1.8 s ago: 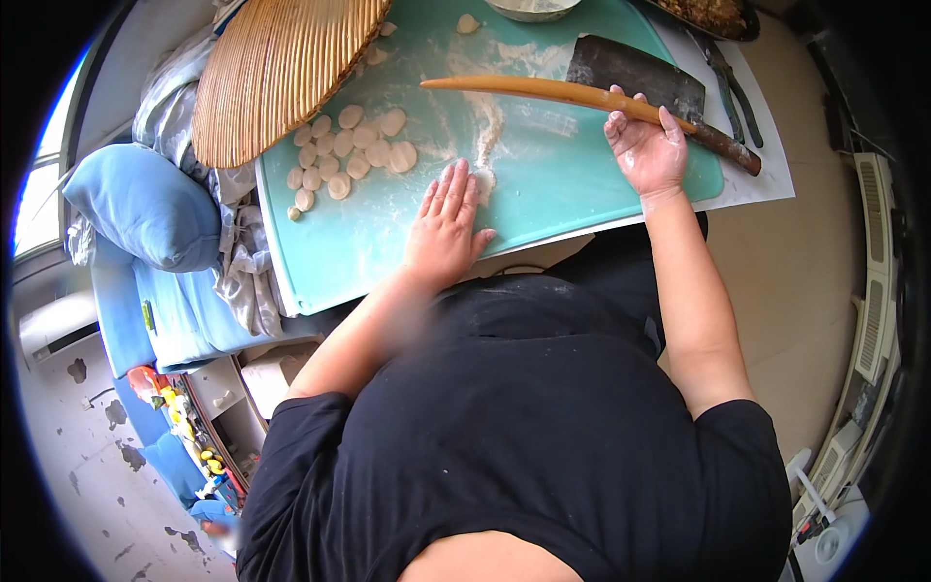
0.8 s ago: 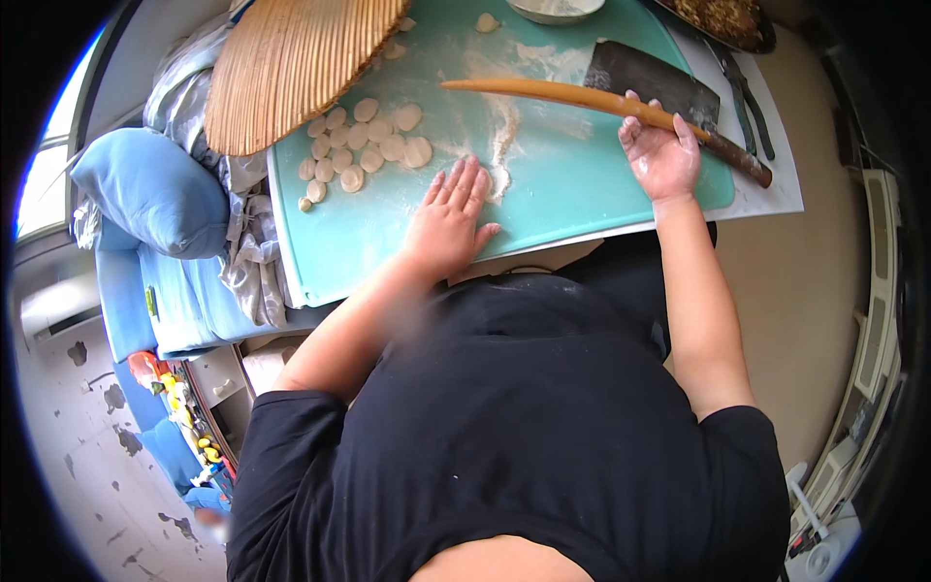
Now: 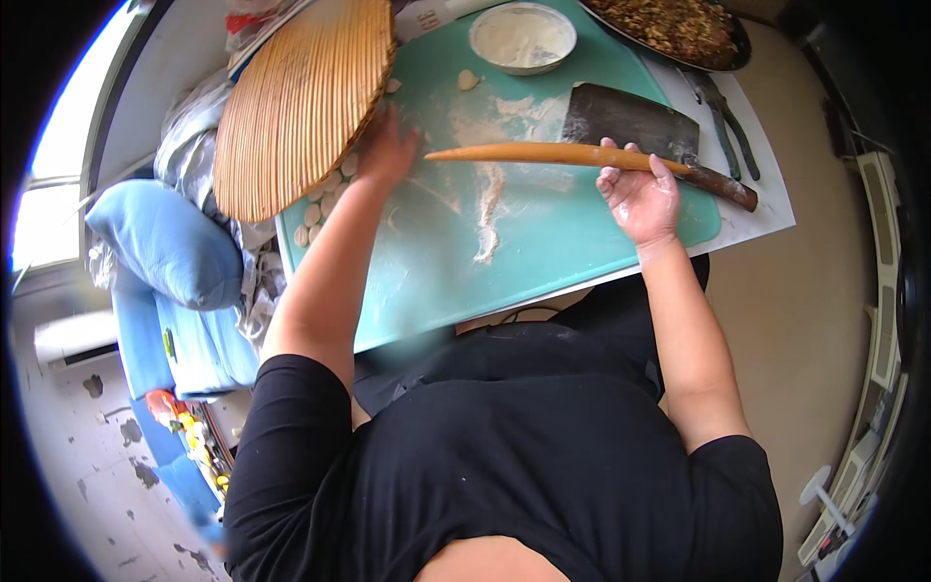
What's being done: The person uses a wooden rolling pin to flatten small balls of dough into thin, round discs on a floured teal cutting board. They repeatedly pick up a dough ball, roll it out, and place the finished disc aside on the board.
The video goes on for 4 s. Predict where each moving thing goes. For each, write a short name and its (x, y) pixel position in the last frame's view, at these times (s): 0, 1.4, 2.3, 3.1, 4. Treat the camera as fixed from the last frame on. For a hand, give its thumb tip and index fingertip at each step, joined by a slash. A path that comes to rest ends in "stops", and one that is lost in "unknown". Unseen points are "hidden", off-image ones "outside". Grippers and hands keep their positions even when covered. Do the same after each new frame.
dough piece: hidden (471, 239) hidden (481, 239) (392, 202)
left hand: (410, 130)/(390, 103) (477, 247)/(476, 220) (502, 275)/(479, 214) (505, 273)/(485, 221) (408, 105)/(408, 89)

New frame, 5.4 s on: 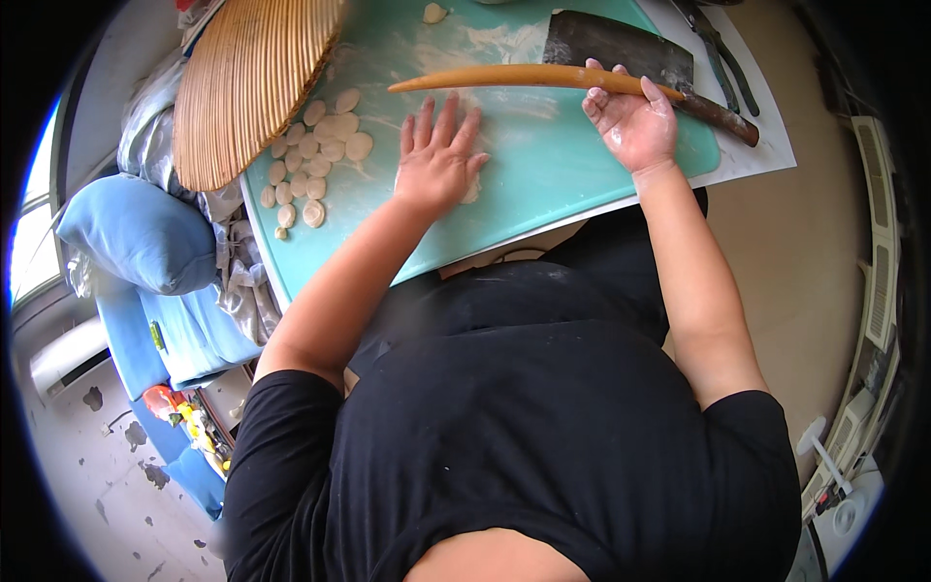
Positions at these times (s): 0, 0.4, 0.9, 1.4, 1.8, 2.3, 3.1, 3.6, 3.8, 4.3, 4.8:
dough piece: (351, 29) (351, 29) (351, 29) (437, 185) (430, 184) (431, 180) (381, 127) stops
dough piece: (433, 13) (433, 13) (433, 13) (433, 13) (433, 13) (433, 13) (433, 13) (461, 108) (457, 140) (441, 162) (433, 188)
left hand: (479, 153)/(475, 110) (446, 172)/(433, 164) (425, 192)/(412, 171) (443, 200)/(431, 169) (431, 199)/(428, 169) (453, 218)/(432, 167) (429, 57)/(418, 29) (455, 128)/(454, 107) (457, 155)/(453, 133) (451, 170)/(445, 145) (445, 188)/(441, 161)

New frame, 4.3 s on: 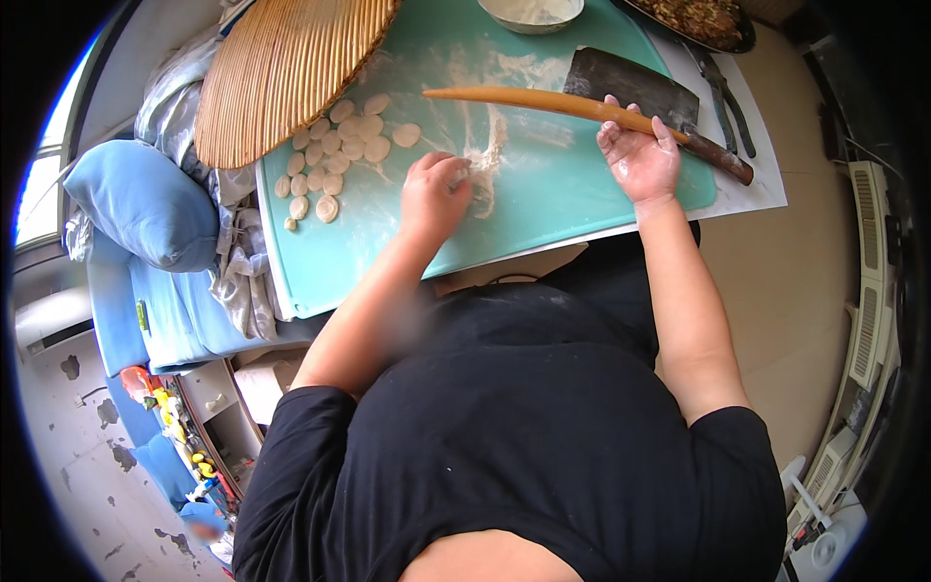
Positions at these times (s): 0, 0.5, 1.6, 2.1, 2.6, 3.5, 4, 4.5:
dough piece: (461, 175) (451, 197) (450, 201) (352, 151) stops
tiny dough scrap: (289, 224) (289, 224) (289, 224) (289, 224) (289, 224) (289, 224) (289, 224) (327, 197)
left hand: (467, 184)/(465, 160) (461, 200)/(461, 174) (443, 190)/(441, 167) (462, 195)/(453, 173) (391, 214)/(378, 181) (405, 130)/(403, 102) (352, 158)/(330, 140) (346, 188)/(339, 186)

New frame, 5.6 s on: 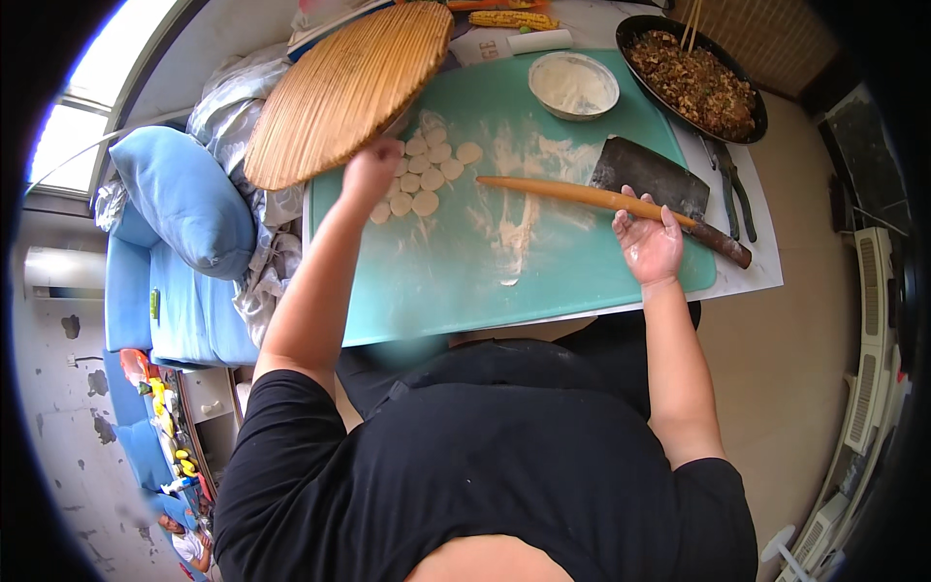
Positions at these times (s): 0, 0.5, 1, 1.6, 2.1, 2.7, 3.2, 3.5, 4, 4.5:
wooden rolling pin: (589, 195) (583, 197) (594, 186) (606, 190) (585, 218) (587, 178) (569, 192) (518, 226) (477, 283) (477, 284)
round dough disc: hidden (444, 243) hidden hidden (449, 263) (458, 269) (456, 273) (455, 276) (464, 274) (466, 272)
left hand: (398, 151)/(396, 148) (451, 255)/(442, 236) (475, 269)/(466, 238) (525, 219)/(526, 182) (457, 276)/(442, 251) (468, 278)/(464, 252) (487, 294)/(476, 248) (444, 288)/(426, 242) (436, 312)/(420, 276) (424, 297)/(404, 266)
right hand: (666, 207)/(647, 198) (667, 204)/(646, 198) (678, 204)/(654, 198) (692, 220)/(670, 207) (669, 213)/(640, 212) (629, 220)/(626, 189) (613, 230)/(611, 206) (572, 251)/(566, 226) (517, 279)/(509, 240) (514, 279)/(504, 245)

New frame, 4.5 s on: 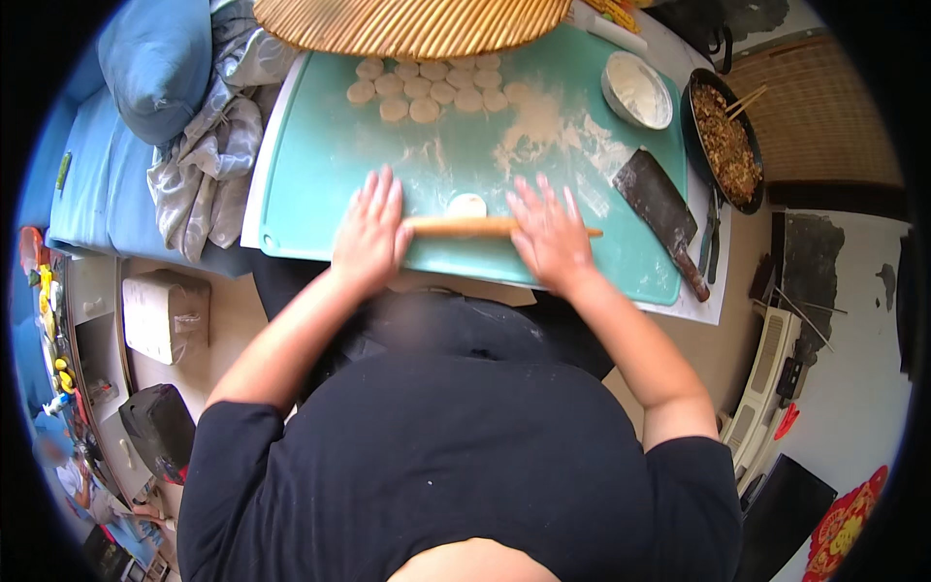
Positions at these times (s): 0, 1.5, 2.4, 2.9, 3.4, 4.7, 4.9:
wooden rolling pin: (473, 227) (474, 221) (475, 242) (494, 244) (549, 245) (477, 203) (467, 212)
left hand: (407, 221)/(395, 179) (419, 211)/(398, 164) (410, 215)/(388, 174) (445, 224)/(439, 180) (530, 175)/(537, 135) (424, 171)/(402, 131) (408, 188)/(388, 150)
right hand: (512, 236)/(511, 197) (531, 226)/(538, 186) (527, 247)/(525, 206) (549, 254)/(551, 232) (607, 251)/(615, 249) (525, 198)/(533, 157) (520, 217)/(520, 176)

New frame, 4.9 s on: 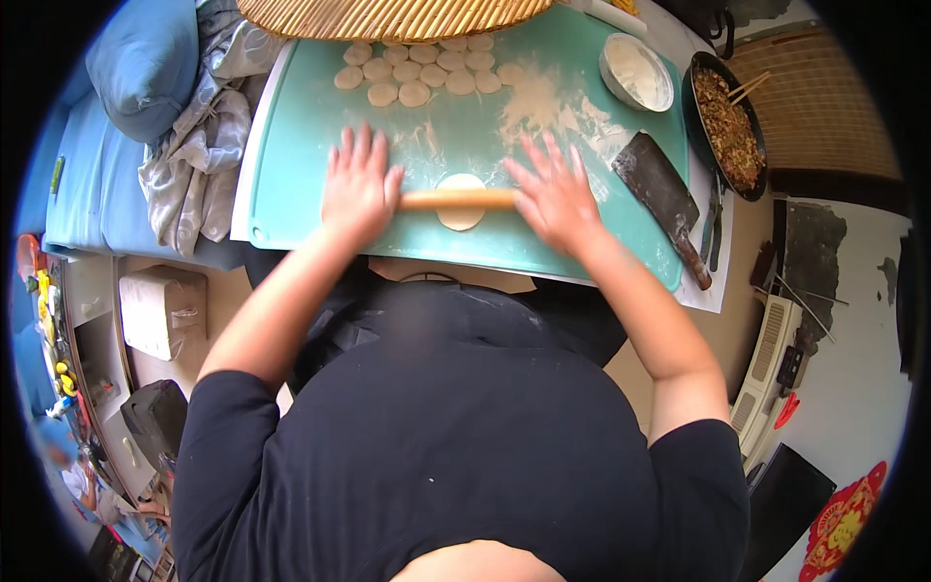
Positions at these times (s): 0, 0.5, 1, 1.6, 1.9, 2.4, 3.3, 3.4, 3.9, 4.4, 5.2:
wooden rolling pin: (461, 198) (465, 175) (473, 202) (472, 211) (477, 218) (471, 232) (468, 226) (467, 189) (474, 179) (500, 237) (485, 237)
round dough disc: (460, 202) (467, 201) (469, 200) (470, 203) (472, 205) (472, 207) (476, 203) (477, 206) (481, 202) (486, 210) (446, 164)
left hand: (399, 175)/(378, 136) (396, 149)/(370, 113) (417, 176)/(395, 136) (408, 190)/(392, 150) (416, 190)/(403, 142) (411, 209)/(387, 161) (402, 196)/(377, 150) (398, 144)/(364, 109) (408, 133)/(381, 98) (477, 200)/(473, 182) (438, 149)/(447, 139)
right hand: (516, 202)/(516, 160) (521, 174)/(523, 132) (535, 205)/(540, 157) (532, 226)/(529, 182) (536, 228)/(538, 185) (531, 257)/(529, 211) (531, 248)/(530, 201) (533, 204)/(536, 160) (535, 183)/(545, 141) (548, 254)/(548, 231) (546, 253)/(548, 232)

